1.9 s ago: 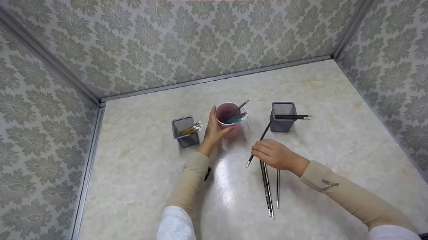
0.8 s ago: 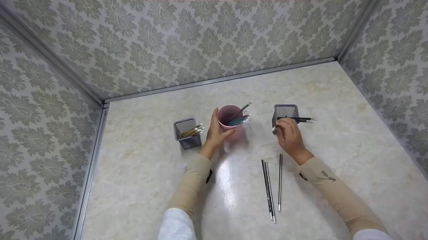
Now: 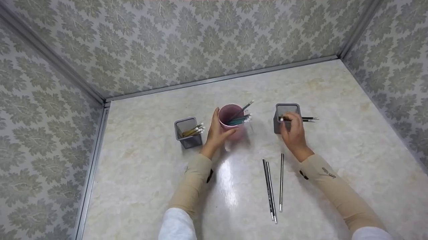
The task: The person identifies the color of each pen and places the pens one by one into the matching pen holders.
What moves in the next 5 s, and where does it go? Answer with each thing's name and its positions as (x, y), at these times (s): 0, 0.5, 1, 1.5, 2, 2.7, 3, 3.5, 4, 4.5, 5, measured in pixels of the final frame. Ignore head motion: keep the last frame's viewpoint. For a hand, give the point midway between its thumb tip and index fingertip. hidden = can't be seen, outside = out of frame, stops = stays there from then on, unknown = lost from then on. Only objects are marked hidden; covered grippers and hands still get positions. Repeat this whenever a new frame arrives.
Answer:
left hand: (223, 118) (224, 117) (222, 121) (225, 134) (236, 141) (260, 133) (266, 129) (272, 119) (277, 115) stops
right hand: (279, 118) (279, 119) (279, 125) (282, 131) (282, 143) (280, 164) (278, 174) (277, 186) stops

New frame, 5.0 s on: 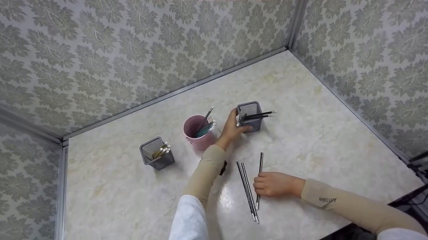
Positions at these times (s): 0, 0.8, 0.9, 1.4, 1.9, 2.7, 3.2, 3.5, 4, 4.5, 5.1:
black pencil: (259, 181) (256, 173) (256, 172) (253, 164) (251, 156) (252, 141) (249, 131) (248, 127) (248, 119) (250, 113) (243, 113)
right hand: (254, 188) (251, 179) (250, 177) (248, 169) (246, 160) (246, 145) (244, 133) (244, 127) (244, 118) (245, 110) (241, 110)

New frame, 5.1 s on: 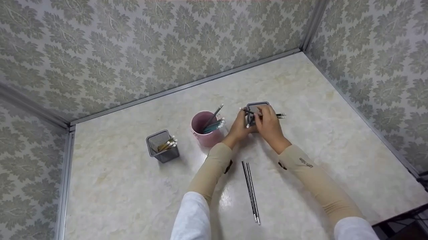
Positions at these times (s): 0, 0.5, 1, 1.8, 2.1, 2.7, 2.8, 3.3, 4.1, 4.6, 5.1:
right hand: (252, 109) (252, 111) (252, 118) (247, 142) (244, 163) (248, 187) (248, 187) (247, 189) (252, 190) stops

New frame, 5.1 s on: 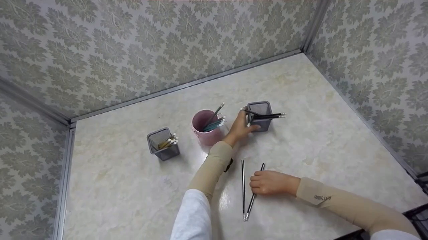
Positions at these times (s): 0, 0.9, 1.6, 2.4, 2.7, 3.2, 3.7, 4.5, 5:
black pencil: (255, 191) (254, 187) (255, 183) (256, 172) (260, 161) (269, 146) (274, 134) (274, 104) (267, 105)
right hand: (251, 187) (250, 183) (251, 176) (255, 166) (259, 156) (264, 145) (270, 132) (267, 107) (261, 108)

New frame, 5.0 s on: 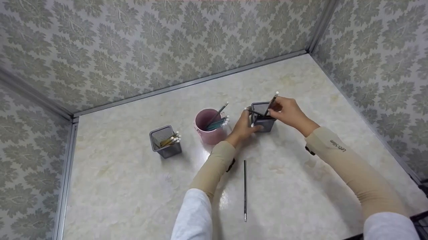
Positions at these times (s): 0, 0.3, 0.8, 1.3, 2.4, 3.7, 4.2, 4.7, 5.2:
black pencil: (271, 105) (264, 109) (257, 104) stops
right hand: (265, 108) (264, 107) (267, 107) (265, 115) (256, 143) (243, 188) (240, 194) stops

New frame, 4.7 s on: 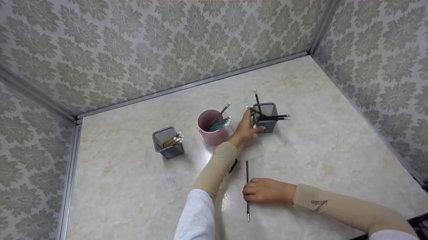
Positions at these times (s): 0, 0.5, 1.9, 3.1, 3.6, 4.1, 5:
black pencil: (248, 191) (249, 191) (254, 174) (263, 144) (275, 126) (276, 112) (273, 105)
right hand: (243, 197) (242, 197) (247, 175) (260, 144) (271, 124) (273, 111) (269, 104)

